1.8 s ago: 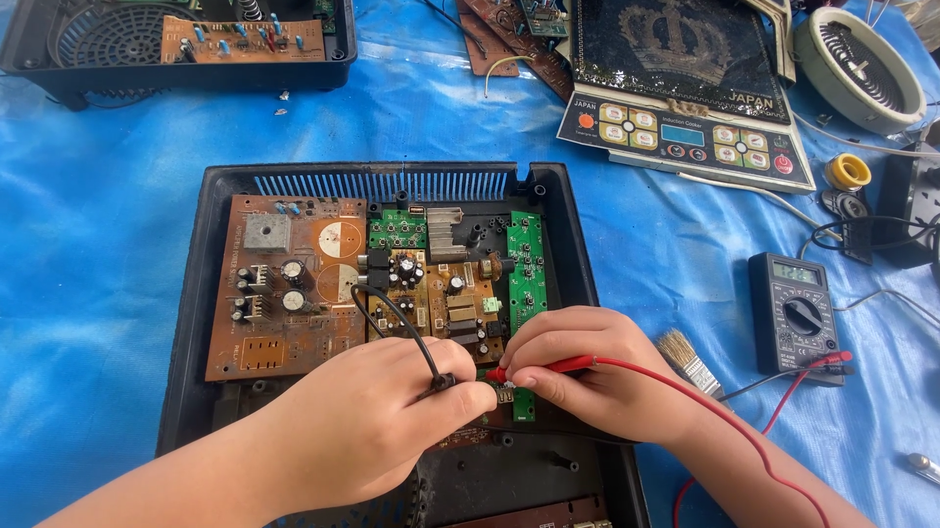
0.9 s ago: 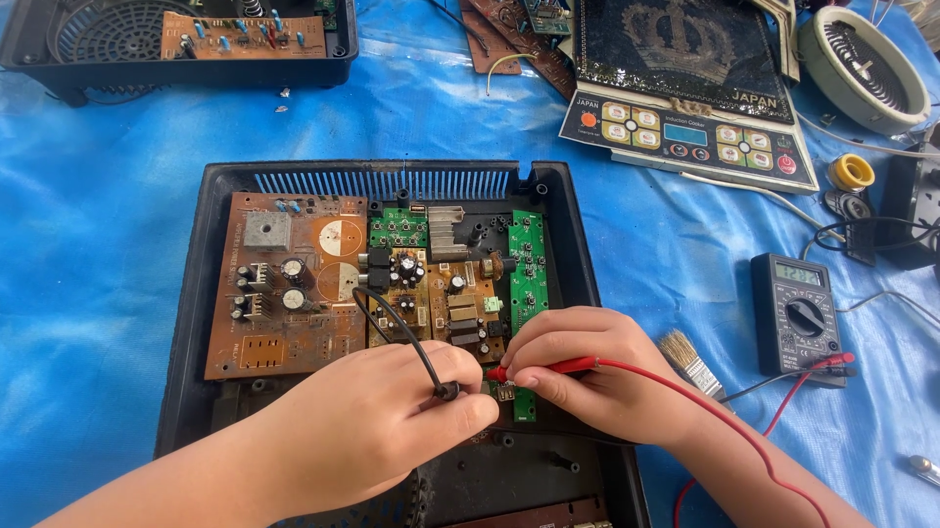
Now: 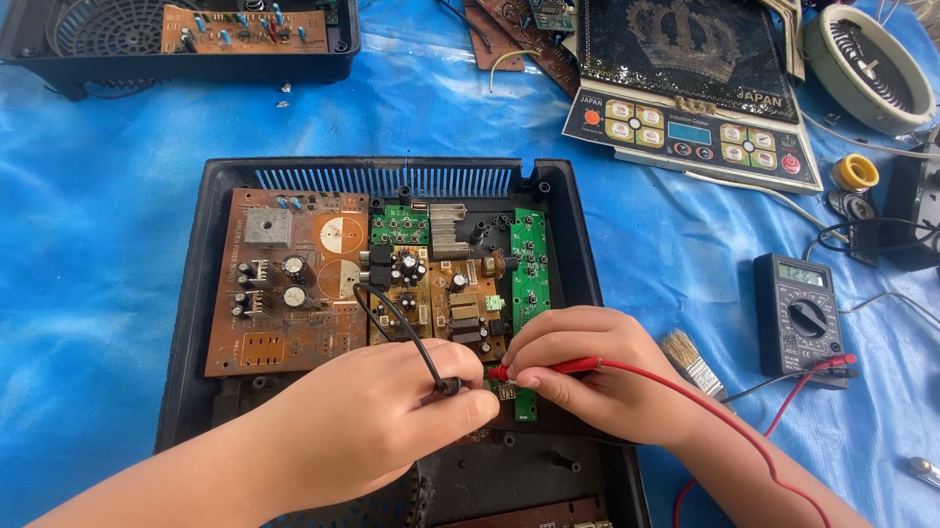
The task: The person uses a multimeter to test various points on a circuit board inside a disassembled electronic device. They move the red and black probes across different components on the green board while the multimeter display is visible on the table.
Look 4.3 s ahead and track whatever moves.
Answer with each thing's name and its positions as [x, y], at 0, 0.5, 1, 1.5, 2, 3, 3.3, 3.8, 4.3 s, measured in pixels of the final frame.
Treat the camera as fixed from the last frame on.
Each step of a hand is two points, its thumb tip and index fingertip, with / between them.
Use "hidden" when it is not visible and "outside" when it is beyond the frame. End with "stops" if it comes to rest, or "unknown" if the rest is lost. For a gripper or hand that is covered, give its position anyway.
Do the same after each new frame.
black multimeter probe: [449, 386] [450, 390] [452, 398] [429, 398] [424, 393] [435, 388] [434, 390] [423, 385] [426, 366]
left hand: [469, 421]/[479, 409] [467, 423]/[482, 408] [468, 431]/[488, 412] [481, 405]/[466, 425] [458, 423]/[477, 419] [461, 421]/[482, 406] [461, 425]/[485, 404] [466, 434]/[487, 408] [478, 444]/[491, 383]

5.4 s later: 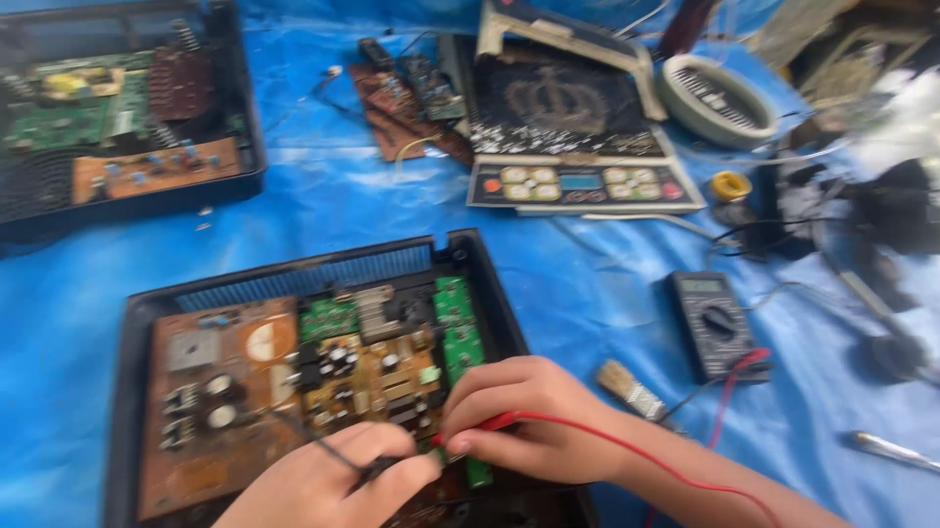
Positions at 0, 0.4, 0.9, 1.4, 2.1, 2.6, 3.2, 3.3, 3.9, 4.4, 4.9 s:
black multimeter probe: [378, 468] [378, 462] [377, 463] [376, 463] [379, 461] [383, 457] [383, 458] [384, 456] [391, 442] [386, 451] [386, 455]
left hand: [417, 507]/[444, 467] outside/[432, 463] [419, 511]/[438, 458] [416, 488]/[435, 465] [427, 451]/[420, 473] [421, 497]/[433, 470] [420, 510]/[433, 471] [421, 513]/[433, 471] [424, 451]/[421, 442] [418, 456]/[412, 453] [419, 485]/[429, 468]
right hand: [453, 444]/[443, 444] [447, 445]/[443, 450] [447, 442]/[443, 446] [445, 440]/[438, 446] [441, 444]/[434, 450] [438, 448]/[435, 452] [436, 453]/[433, 457] [437, 451]/[434, 455] [436, 450]/[433, 454] [435, 444]/[429, 449] [440, 441]/[435, 450]

